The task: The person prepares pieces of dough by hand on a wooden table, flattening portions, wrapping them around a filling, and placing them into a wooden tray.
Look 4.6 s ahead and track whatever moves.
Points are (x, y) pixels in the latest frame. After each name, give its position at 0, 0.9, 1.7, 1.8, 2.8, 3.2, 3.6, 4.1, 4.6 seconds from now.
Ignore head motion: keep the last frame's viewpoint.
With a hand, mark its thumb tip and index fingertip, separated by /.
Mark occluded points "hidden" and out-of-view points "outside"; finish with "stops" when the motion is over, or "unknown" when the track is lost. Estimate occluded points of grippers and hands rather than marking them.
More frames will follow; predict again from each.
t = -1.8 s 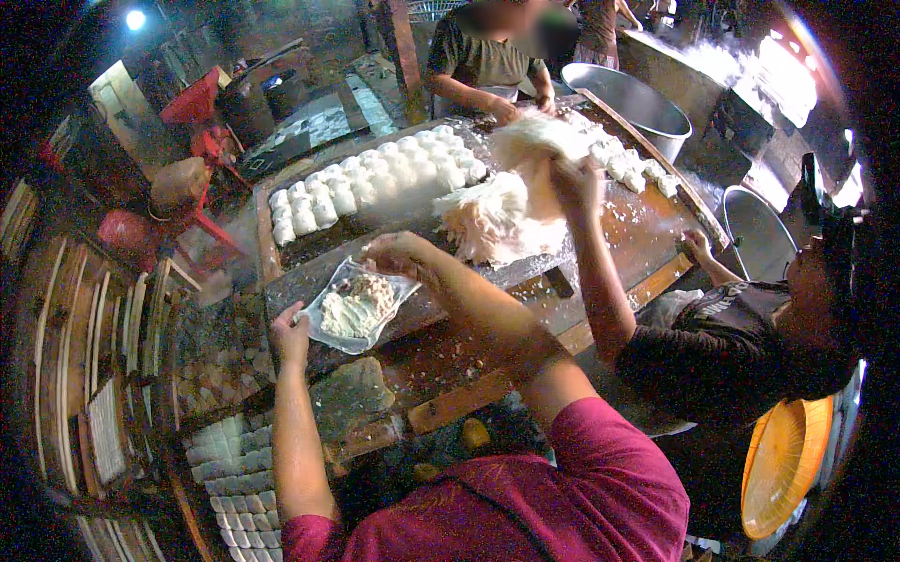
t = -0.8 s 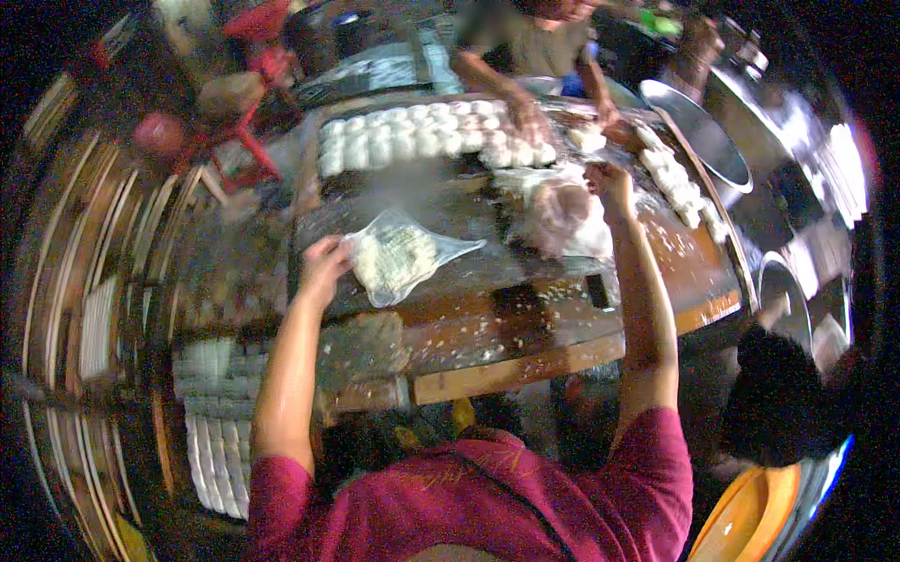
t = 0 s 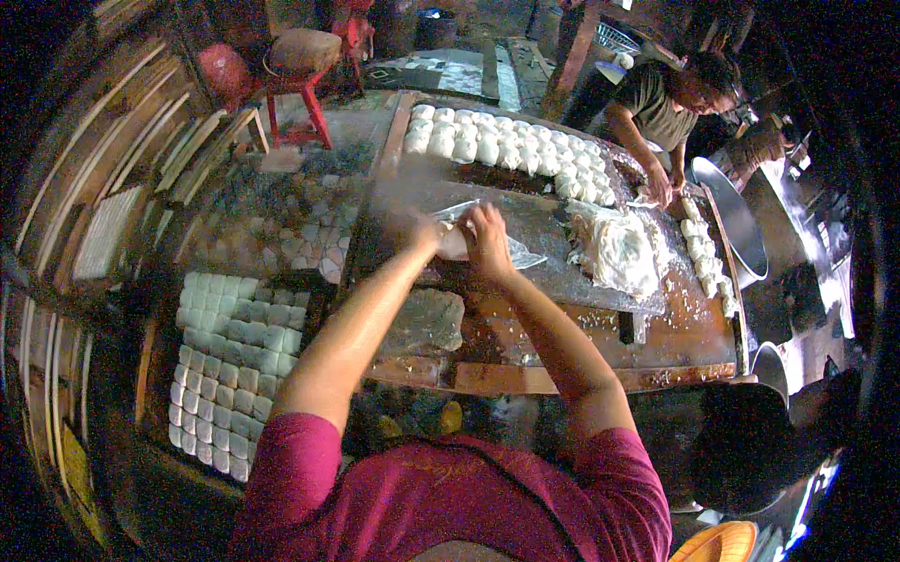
white cloth bundle of curd filling: (461, 236) (465, 244) (479, 249) (480, 248) (451, 248) (444, 253) (479, 239) stops
left hand: (419, 218)/(412, 207) (412, 219)/(407, 209) (421, 220)/(414, 218) (420, 220)/(414, 218) (401, 200)/(398, 198) (397, 212)/(397, 211) (524, 270)/(514, 264) (474, 184)/(487, 209) (476, 281)/(462, 279)
right hand: (463, 238)/(466, 227) (483, 216)/(482, 194) (525, 189)/(524, 194) (530, 194)/(530, 201) (443, 215)/(444, 213) (414, 223)/(415, 221) (481, 183)/(483, 178) (483, 157)/(483, 154) (472, 265)/(466, 254)

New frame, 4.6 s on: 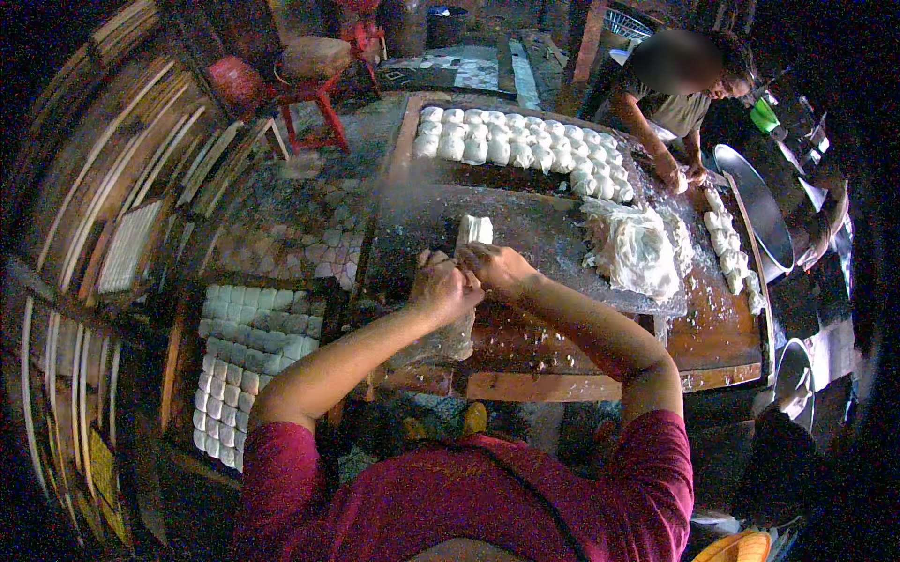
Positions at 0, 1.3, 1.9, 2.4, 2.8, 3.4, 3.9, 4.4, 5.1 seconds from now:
white cloth bundle of curd filling: (474, 239) (459, 252) (500, 237) (493, 237) (497, 236) (506, 248) (528, 214) (565, 176) (582, 178)
left hand: (477, 287)/(464, 286) (485, 207)/(486, 202) (484, 219)/(488, 221) (468, 226)/(475, 224) (488, 217)/(488, 220) (494, 227)/(484, 217) (513, 213)/(504, 198) (532, 172)/(518, 163) (511, 168)/(509, 159)
right hand: (474, 270)/(467, 259) (480, 228)/(477, 223) (521, 267)/(514, 254) (506, 255)/(495, 238) (505, 261)/(491, 238) (527, 214)/(537, 196) (629, 347)/(634, 344) (646, 363)/(650, 359) (643, 369)/(647, 364)

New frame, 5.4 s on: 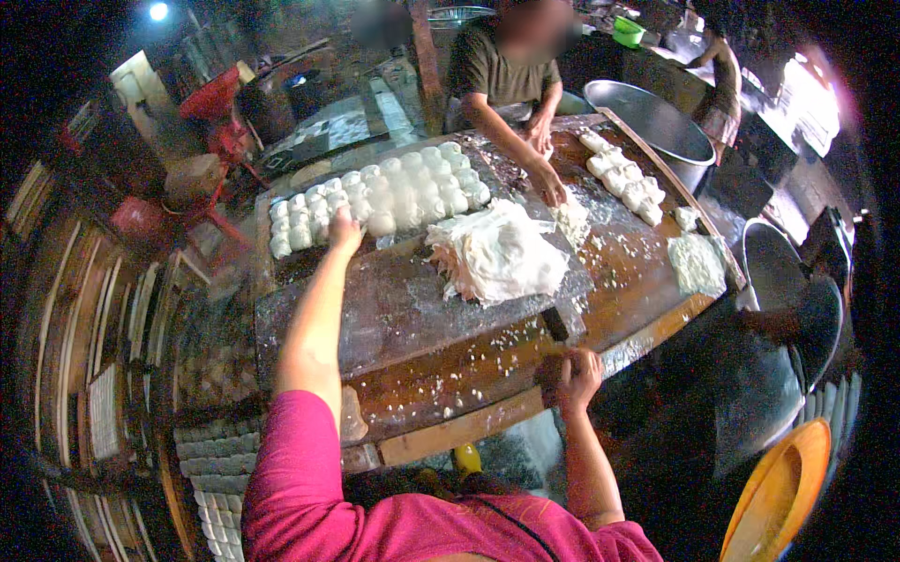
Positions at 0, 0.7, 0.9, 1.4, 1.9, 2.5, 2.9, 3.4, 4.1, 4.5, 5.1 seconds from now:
white cloth bundle of curd filling: (686, 218) (686, 218) (686, 218) (652, 192) (441, 252) (279, 368) (296, 355) (327, 345) (329, 343) (325, 342) (304, 347)
left hand: (354, 224)/(348, 209) (285, 367)/(275, 347) (289, 375)/(275, 360) (290, 403)/(276, 391) (299, 382)/(292, 365) (197, 477)/(190, 463) (246, 396)/(242, 377) (318, 322)/(316, 319) (322, 325)/(318, 321) (274, 332)/(274, 325) (277, 334)/(276, 336)
right hand: (568, 359)/(572, 354) (586, 277)/(588, 273) (638, 214)/(638, 216) (652, 190)/(654, 196) (463, 237)/(453, 222) (316, 334)/(306, 324) (316, 291)/(317, 287) (399, 287)/(396, 284) (398, 285)/(392, 281) (385, 283)/(382, 279) (306, 290)/(307, 288)

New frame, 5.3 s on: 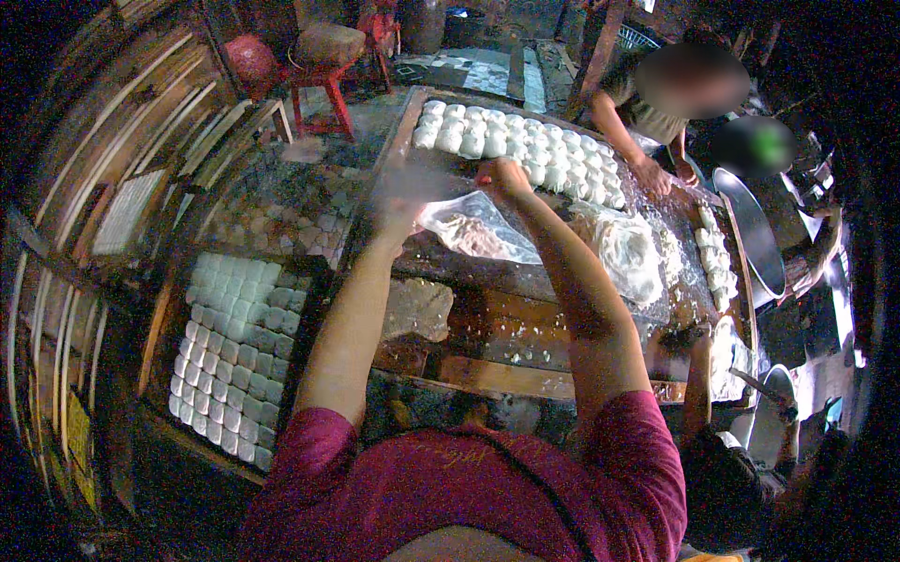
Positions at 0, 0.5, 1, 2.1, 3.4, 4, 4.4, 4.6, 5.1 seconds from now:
left hand: (426, 202)/(418, 199) (412, 204)/(403, 192) (405, 207)/(401, 197) (420, 206)/(417, 201) (408, 211)/(407, 208) (408, 214)/(405, 210) (428, 211)/(423, 212) (420, 207)/(416, 209) (416, 209)/(416, 206)
right hand: (479, 187)/(478, 181) (483, 219)/(483, 216) (470, 335)/(464, 310) (446, 265)/(457, 229) (628, 220)/(625, 218) (474, 208)/(467, 186) (522, 185)/(522, 180) (521, 230)/(523, 229) (521, 250)/(521, 244)

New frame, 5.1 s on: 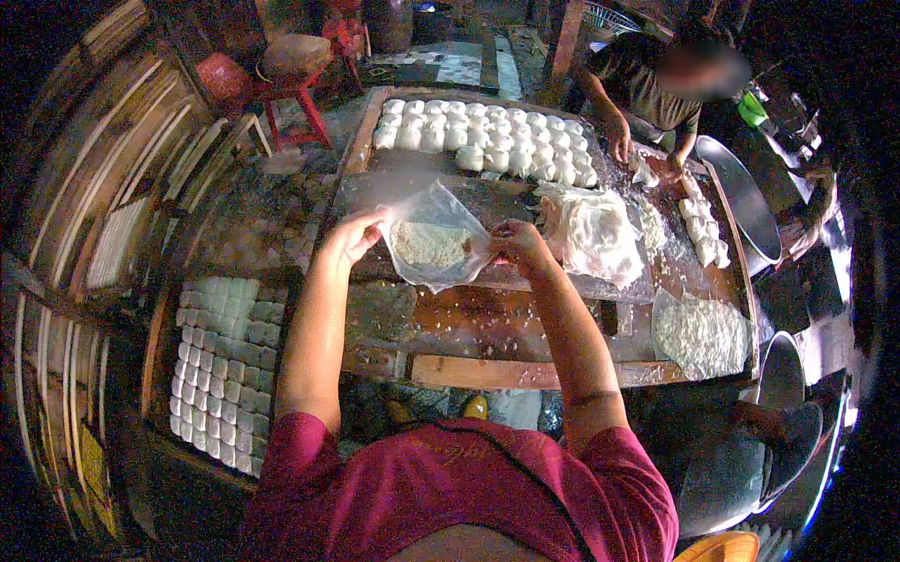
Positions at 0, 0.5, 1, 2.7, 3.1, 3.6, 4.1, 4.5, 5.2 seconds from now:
white cloth bundle of curd filling: (433, 243) (458, 251) (432, 250) (437, 228) (455, 228) (447, 227) (441, 226) stops
left hand: (380, 212)/(381, 208) (451, 216)/(451, 217) (365, 203)/(360, 201) (447, 283)/(435, 273) (435, 222)/(425, 217) (434, 214)/(437, 208) (432, 177)/(439, 171) (418, 184)/(430, 175) (434, 178)/(438, 172)
right hand: (490, 242)/(490, 236) (513, 248)/(513, 241) (415, 214)/(415, 214) (443, 260)/(431, 249) (442, 199)/(446, 197) (440, 200)/(443, 196) (443, 195)/(445, 197) (438, 202)/(438, 198) (443, 195)/(446, 190)

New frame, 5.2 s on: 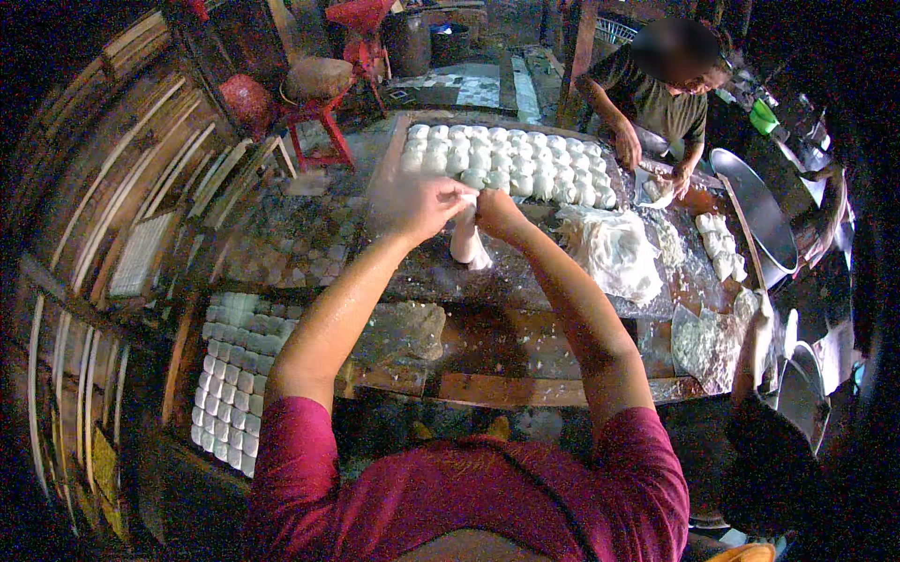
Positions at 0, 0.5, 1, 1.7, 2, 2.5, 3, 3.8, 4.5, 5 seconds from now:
white cloth bundle of curd filling: (468, 244) (476, 247) (494, 251) (503, 255) (514, 250) (505, 249) (505, 251) (419, 189) (447, 187) hidden
left hand: (466, 201)/(469, 196) (480, 194)/(484, 186) (484, 231)/(490, 235) (489, 230)/(488, 232) (493, 224)/(494, 229) (500, 220)/(497, 222) (514, 249)/(507, 219) (448, 178)/(423, 159) (445, 174)/(437, 166) (462, 201)/(458, 186)
right hand: (473, 218)/(476, 213) (480, 227)/(474, 216) (534, 273)/(527, 260) (522, 269)/(501, 253) (510, 267)/(505, 247) (517, 273)/(501, 252) (546, 233)/(555, 213) (597, 363)/(602, 356) (592, 371)/(597, 363) (585, 366)/(594, 358)

